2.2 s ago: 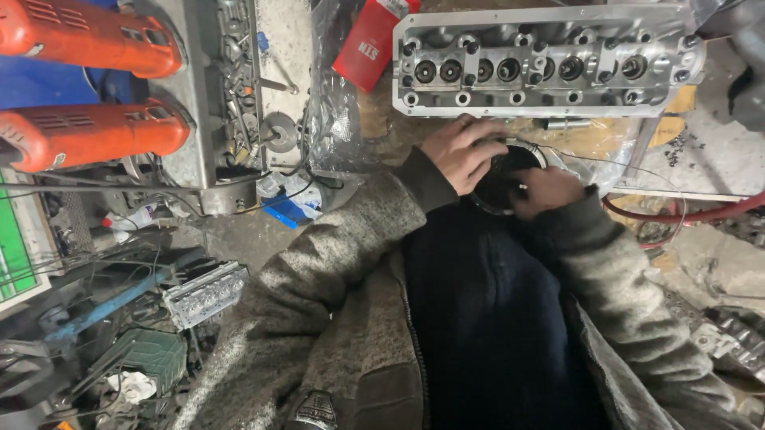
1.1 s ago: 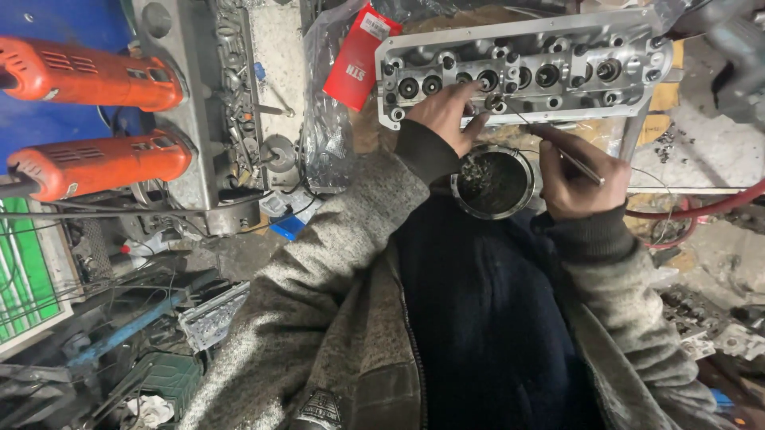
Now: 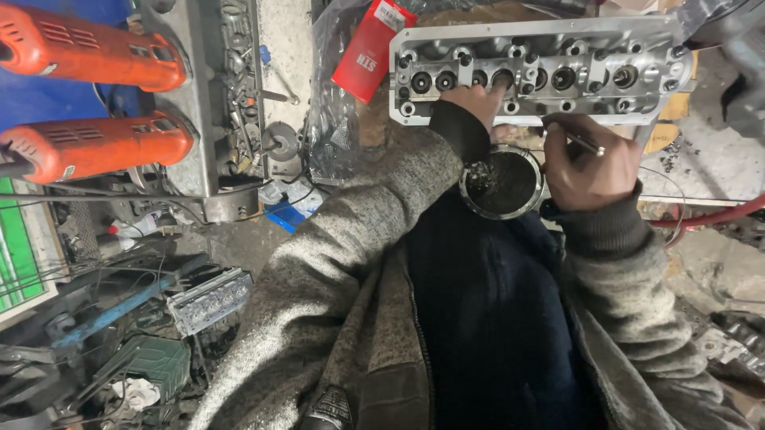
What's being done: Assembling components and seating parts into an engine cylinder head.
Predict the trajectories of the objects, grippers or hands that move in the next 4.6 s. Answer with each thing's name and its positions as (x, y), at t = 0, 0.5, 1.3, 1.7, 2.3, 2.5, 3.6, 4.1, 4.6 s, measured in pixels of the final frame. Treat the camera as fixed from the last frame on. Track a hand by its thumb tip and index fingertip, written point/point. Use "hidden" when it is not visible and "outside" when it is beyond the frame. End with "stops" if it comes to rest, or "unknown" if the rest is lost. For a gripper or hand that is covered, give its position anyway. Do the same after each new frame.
thin metal magnetic pickup rod: (574, 137) (505, 189) (670, 111) (656, 109) (629, 100) (624, 97) (530, 188) (698, 174) (712, 176)
left hand: (509, 133)/(494, 95) (506, 128)/(499, 90) (512, 133)/(512, 107) (526, 112)/(538, 74) (527, 90)/(525, 79) (522, 100)/(518, 91) (529, 135)/(536, 114) (510, 190)/(523, 169) (516, 169)/(513, 154)
right hand: (559, 126)/(556, 128) (496, 197)/(501, 183) (684, 111)/(670, 111) (657, 101)/(643, 99) (631, 92)/(625, 96) (621, 86)/(604, 100) (514, 189)/(522, 182) (713, 154)/(683, 182) (713, 142)/(681, 168)

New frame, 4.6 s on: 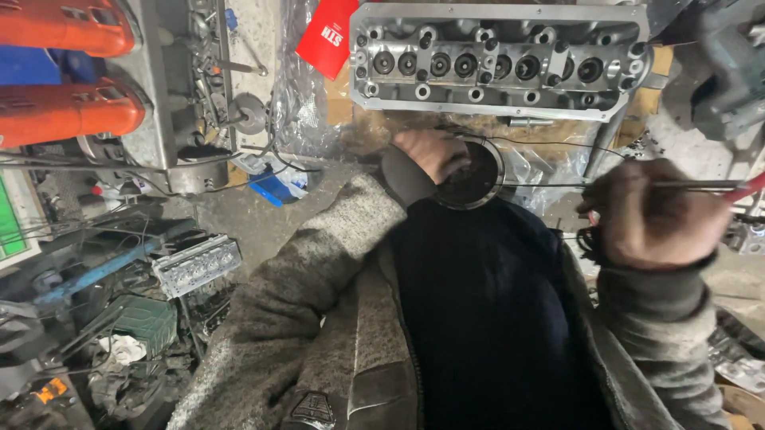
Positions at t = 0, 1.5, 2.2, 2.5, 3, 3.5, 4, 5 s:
thin metal magnetic pickup rod: (622, 185) (600, 120) (751, 267) (517, 223) (471, 170) (657, 150) (591, 164) (480, 184)
round valve spring retainer: (458, 164) (518, 68) stops
round valve spring retainer: hidden hidden hidden hidden hidden (486, 167) (462, 222) (457, 133)
left hand: (463, 162)/(460, 146) (530, 114)/(505, 85) (528, 118)/(513, 74) (519, 111)/(524, 71) (455, 124)/(458, 101) (487, 184)/(491, 151) (448, 234)/(466, 216) (498, 126)/(497, 114)
right hand: (622, 153)/(600, 174) (586, 107)/(586, 111) (668, 188)/(642, 191) (526, 225)/(514, 227) (459, 177)/(454, 167) (689, 142)/(672, 149) (667, 107)/(646, 139) (470, 185)/(472, 176)

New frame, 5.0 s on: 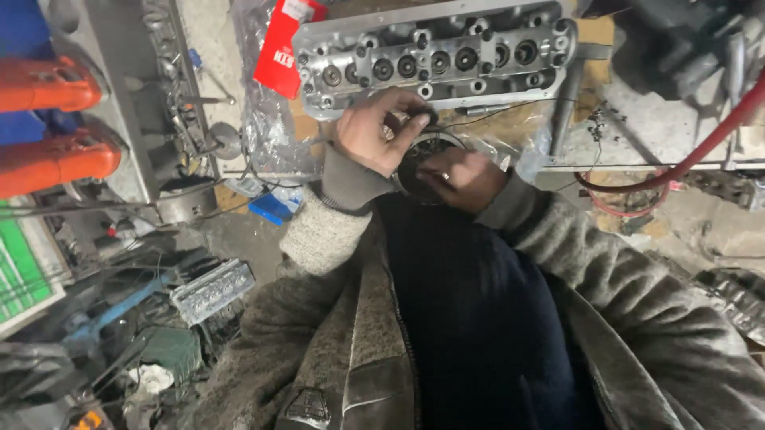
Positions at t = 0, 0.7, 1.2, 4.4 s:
thin metal magnetic pickup rod: (436, 174) (464, 172) (474, 166) (636, 256)
left hand: (426, 117)/(424, 106) (416, 158)/(413, 145) (427, 163)/(423, 149) (507, 51)/(517, 47)
right hand: (427, 177)/(428, 167) (449, 175)/(449, 169) (457, 166)/(462, 165) (725, 186)/(692, 186)

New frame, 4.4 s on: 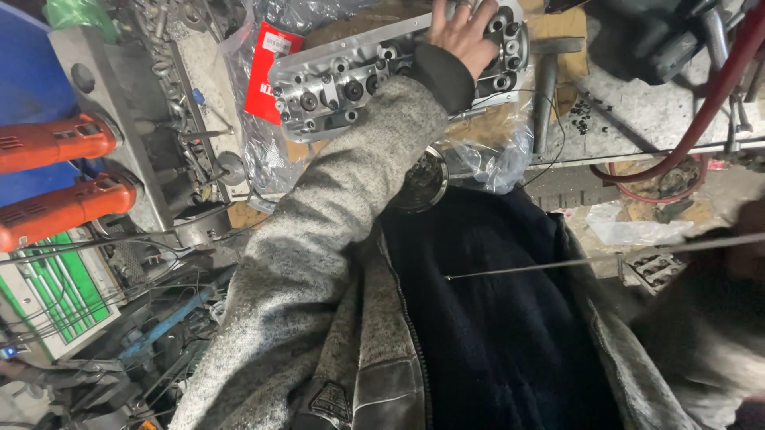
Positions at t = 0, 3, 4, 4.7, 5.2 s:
thin metal magnetic pickup rod: (610, 257) hidden outside (644, 149) (627, 158)
round metal parts container: (420, 179) outside hidden hidden hidden
left hand: (473, 59)/(483, 54) outside outside (498, 305)/(496, 287) (465, 253)/(454, 222)

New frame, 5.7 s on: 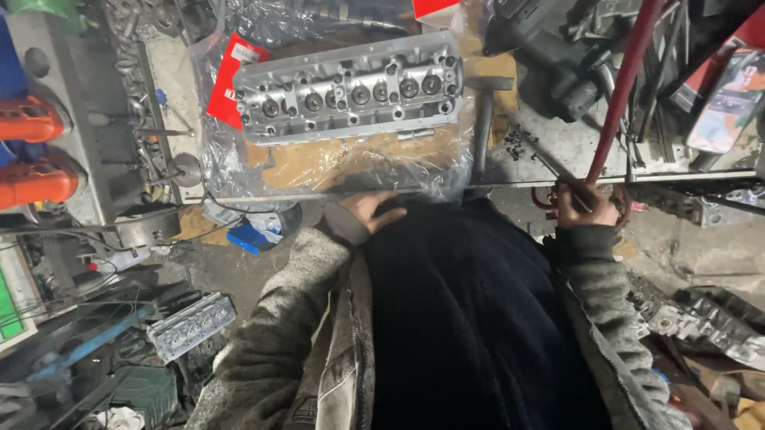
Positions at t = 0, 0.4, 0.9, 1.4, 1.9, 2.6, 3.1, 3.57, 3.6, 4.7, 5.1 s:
thin metal magnetic pickup rod: (562, 188) (550, 188) (586, 194) (562, 206) hidden hidden hidden hidden hidden hidden hidden
bunch of small valve keepers: hidden hidden hidden (538, 202) (471, 190) (374, 173) (371, 139) (379, 143) (381, 146) (369, 156) (357, 154)
left hand: (405, 215)/(395, 195) (423, 219)/(419, 197) (455, 210)/(454, 191) (550, 214)/(566, 186) (465, 202)/(469, 185) (373, 183)/(376, 162) (370, 150)/(375, 130) (376, 151)/(380, 142) (377, 152)/(382, 144) (368, 164)/(374, 154) (358, 159)/(359, 151)
right hand: (567, 188)/(566, 182) (552, 190)/(551, 184) (587, 197)/(580, 189) (607, 207)/(590, 207) (485, 199)/(485, 177) (402, 157)/(404, 146) (425, 98)/(419, 87) (404, 140)/(401, 123) (402, 145)/(398, 128) (417, 115)/(418, 115) (434, 95)/(424, 88)

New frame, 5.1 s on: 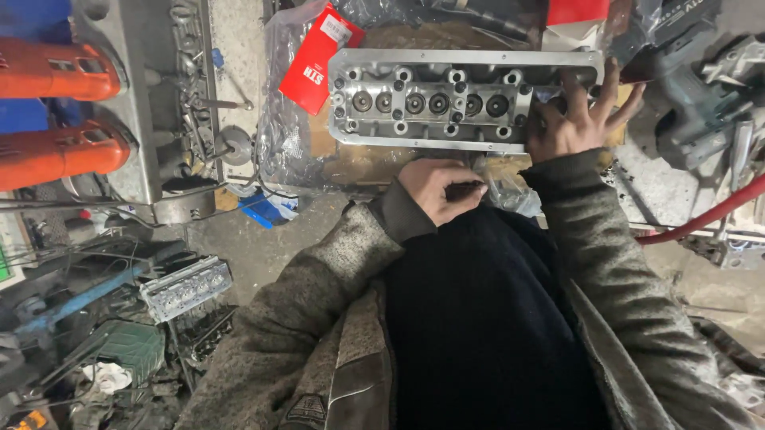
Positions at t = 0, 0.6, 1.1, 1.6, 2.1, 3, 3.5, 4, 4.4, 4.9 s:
thin metal magnetic pickup rod: hidden hidden hidden hidden hidden hidden hidden (523, 217) (665, 258) (632, 212)
bunch of small valve keepers: (480, 188) (508, 187) (501, 190) hidden hidden hidden hidden hidden hidden hidden
left hand: (483, 195)/(481, 183) (503, 195)/(503, 187) (498, 200)/(503, 188) (479, 179)/(499, 174) (489, 187)/(500, 175) (498, 202)/(491, 200) (483, 185)/(494, 171) (508, 197)/(505, 185) (563, 248)/(555, 215) (586, 247)/(570, 215)
right hand: (549, 121)/(539, 112) (519, 197)/(519, 182) (524, 190)/(528, 183) (571, 123)/(565, 107) (570, 116)/(563, 112) (505, 202)/(507, 189) (562, 116)/(557, 108) (537, 237)/(535, 217) (647, 264)/(642, 252) (641, 225)/(639, 216)

